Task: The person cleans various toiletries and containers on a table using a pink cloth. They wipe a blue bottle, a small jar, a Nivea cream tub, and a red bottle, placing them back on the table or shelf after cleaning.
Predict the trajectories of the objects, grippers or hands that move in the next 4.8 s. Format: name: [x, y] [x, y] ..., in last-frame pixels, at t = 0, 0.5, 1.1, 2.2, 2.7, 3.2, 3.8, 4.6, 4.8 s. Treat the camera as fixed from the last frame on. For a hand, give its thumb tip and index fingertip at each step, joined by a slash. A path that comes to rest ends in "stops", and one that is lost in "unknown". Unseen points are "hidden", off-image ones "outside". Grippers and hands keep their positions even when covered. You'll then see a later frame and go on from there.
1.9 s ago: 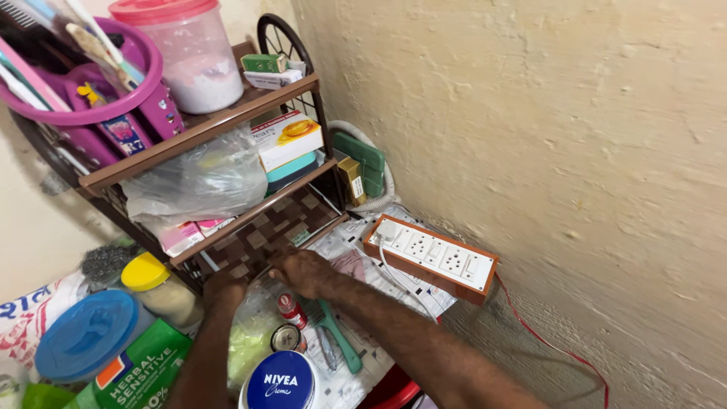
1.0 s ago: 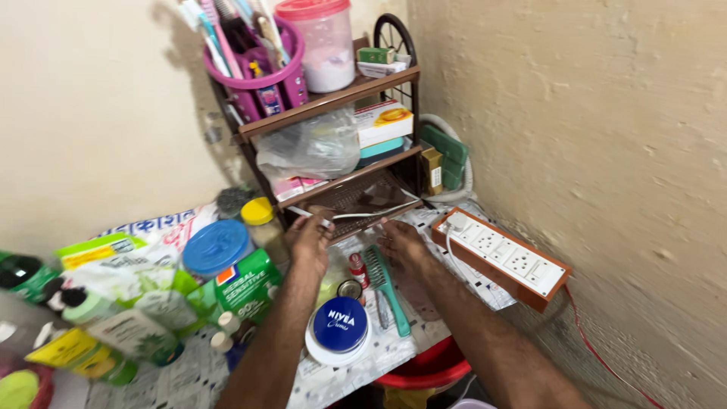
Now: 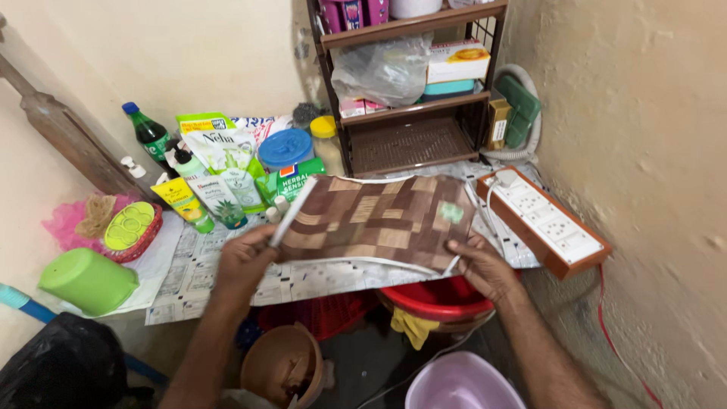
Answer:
brown patchwork shelf liner: [373, 222] [318, 311] [357, 278] [364, 178] [365, 188] [385, 215] [380, 235] [398, 251] [398, 246]
pink cloth: [449, 226] [449, 226] [449, 226] [456, 215] [449, 134] [409, 152] [373, 161] [405, 147] [451, 140]
left hand: [277, 253]/[286, 230] [241, 273]/[250, 257] [279, 256]/[286, 234] [290, 219]/[285, 210] [292, 217]/[289, 202] [307, 236]/[304, 222] [312, 256]/[308, 241] [313, 268]/[312, 255] [319, 261]/[317, 245]
right hand: [452, 244]/[444, 225] [367, 329]/[408, 267] [406, 285]/[423, 255] [464, 232]/[467, 214] [455, 143]/[461, 127] [406, 164]/[399, 150] [383, 162]/[385, 157] [416, 154]/[413, 151] [439, 155]/[440, 148]

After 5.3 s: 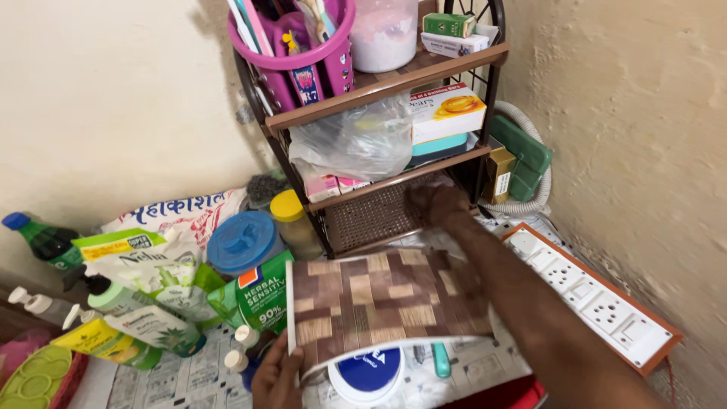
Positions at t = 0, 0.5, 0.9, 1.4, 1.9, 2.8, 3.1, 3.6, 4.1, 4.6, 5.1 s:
brown patchwork shelf liner: [386, 301] [422, 314] [423, 328] [389, 324] [362, 253] [403, 235] [383, 215] [394, 211] stops
pink cloth: [423, 193] [406, 288] [413, 292] [462, 280] [479, 296] stops
left hand: [299, 353]/[295, 331] [354, 346]/[343, 318] [353, 360]/[343, 327] [298, 369]/[285, 334] [269, 338]/[260, 313] [332, 275]/[326, 257] [351, 250]/[326, 218] [369, 250]/[358, 249] [385, 253]/[364, 217] [390, 250]/[367, 221] [377, 238]/[364, 221]
right hand: [426, 216]/[410, 196] [424, 305]/[413, 289] [423, 324]/[403, 315] [459, 312]/[459, 304] [434, 353]/[446, 296] [452, 231]/[452, 228] [431, 204]/[431, 194] [455, 218]/[458, 181] [415, 244]/[426, 213] [423, 240]/[436, 194] [444, 332]/[449, 285]

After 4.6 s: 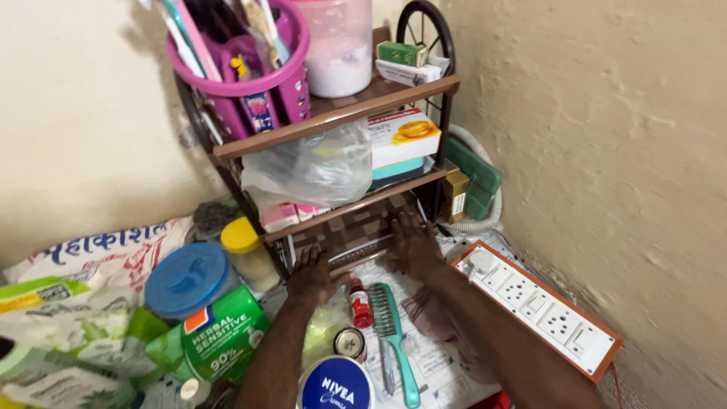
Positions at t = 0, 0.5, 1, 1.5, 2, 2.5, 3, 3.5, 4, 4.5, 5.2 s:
pink cloth: [437, 320] [437, 320] [437, 320] [437, 320] [437, 320] [453, 328] outside [395, 349] [380, 351] [393, 349] [483, 313]
blue Nivea cream tin: [336, 386] [336, 386] [336, 386] [325, 384] [332, 375] [328, 385] [348, 379] [367, 373] [359, 383] [360, 368] [460, 305]
left hand: [353, 275]/[327, 245] [338, 263]/[325, 246] outside/[288, 388] outside outside/[332, 391] outside/[316, 400] outside/[333, 385] outside/[351, 384] [329, 408]/[380, 386] [322, 387]/[361, 360] [359, 406]/[320, 368]
right hand: [384, 262]/[395, 216] [410, 358]/[412, 309] outside/[334, 380] outside/[337, 390] outside/[344, 396] [473, 359]/[470, 341] outside [413, 389]/[387, 374] [380, 378]/[394, 338] [401, 380]/[403, 341] [472, 320]/[496, 316]

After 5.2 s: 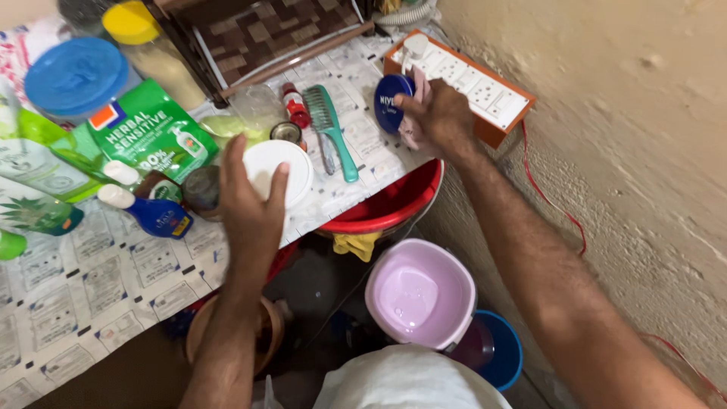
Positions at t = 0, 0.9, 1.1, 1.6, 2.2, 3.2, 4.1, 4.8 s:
pink cloth: [417, 108] [242, 175] [265, 163] [281, 157] [262, 207] [330, 188] [246, 132] [261, 212]
white round plastic tub: [276, 174] [268, 171] [265, 194] [255, 178] [263, 178] [265, 177] [273, 210] [174, 169]
left hand: [287, 167]/[241, 135] [269, 199]/[225, 179] [270, 199]/[221, 180] [236, 193]/[224, 168] [220, 199]/[229, 171] [228, 199]/[255, 176] [234, 190]/[256, 173] [125, 193]/[136, 170]
right hand: [401, 101]/[426, 99] [257, 193]/[257, 173] [276, 175]/[269, 157] [284, 172]/[285, 150] [293, 224]/[275, 211] [326, 184]/[313, 196] [281, 130]/[262, 154] [236, 201]/[248, 193]

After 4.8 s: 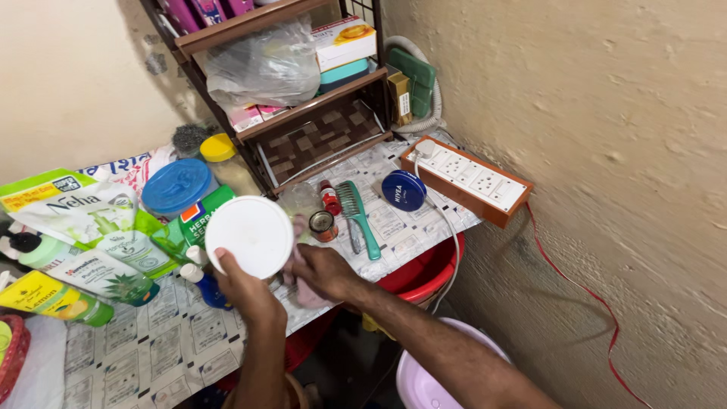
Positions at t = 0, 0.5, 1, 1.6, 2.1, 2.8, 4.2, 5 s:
pink cloth: [304, 278] [290, 267] stops
blue Nivea cream tin: [403, 190] [395, 196] [349, 216] [343, 213] [349, 159] hidden [334, 104] [334, 104]
white round plastic tub: [250, 237] [308, 244] [329, 238] [343, 232] [351, 178] [345, 130] [336, 122] [336, 122]
teal comb with slim metal tool: [358, 218] [358, 218] [358, 218] [358, 218] [358, 218] [358, 218] [372, 225] [361, 215]
left hand: [217, 254]/[222, 240] [287, 249]/[285, 240] [311, 232]/[320, 231] [309, 229]/[320, 227] [319, 176]/[335, 176] [321, 204]/[340, 207] [377, 239]/[365, 226] [369, 229]/[382, 224]
right hand: [290, 264]/[298, 259] [399, 199]/[410, 175] [361, 219]/[369, 197] [352, 226]/[361, 184] [356, 194]/[362, 144] [343, 132]/[352, 122] [366, 228]/[373, 210] [373, 218]/[366, 229]

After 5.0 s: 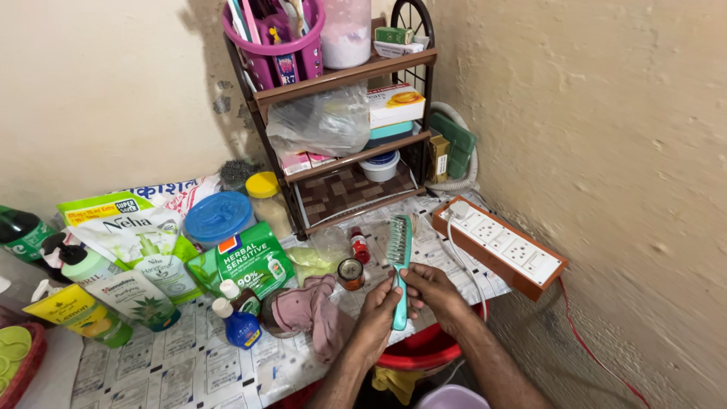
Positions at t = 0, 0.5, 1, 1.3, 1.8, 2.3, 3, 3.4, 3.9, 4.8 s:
teal comb with slim metal tool: [399, 270] [406, 194] [407, 171] [408, 173] [401, 167] hidden hidden [404, 173] stops
left hand: [400, 283]/[413, 279] [406, 273]/[412, 272] [413, 289]/[415, 279] [416, 291]/[418, 281] [417, 295]/[420, 285] [425, 305]/[424, 292] [416, 280]/[410, 266] [367, 206]/[343, 180] [348, 225]/[329, 199] [310, 276]/[302, 249]
right hand: [404, 272]/[395, 281] [406, 212]/[408, 208] [406, 172]/[418, 182] [408, 183]/[412, 177] [406, 173]/[410, 176] [410, 172]/[416, 168] [399, 186]/[395, 178] [360, 207]/[351, 182] [361, 222]/[367, 197] [356, 264]/[343, 237]

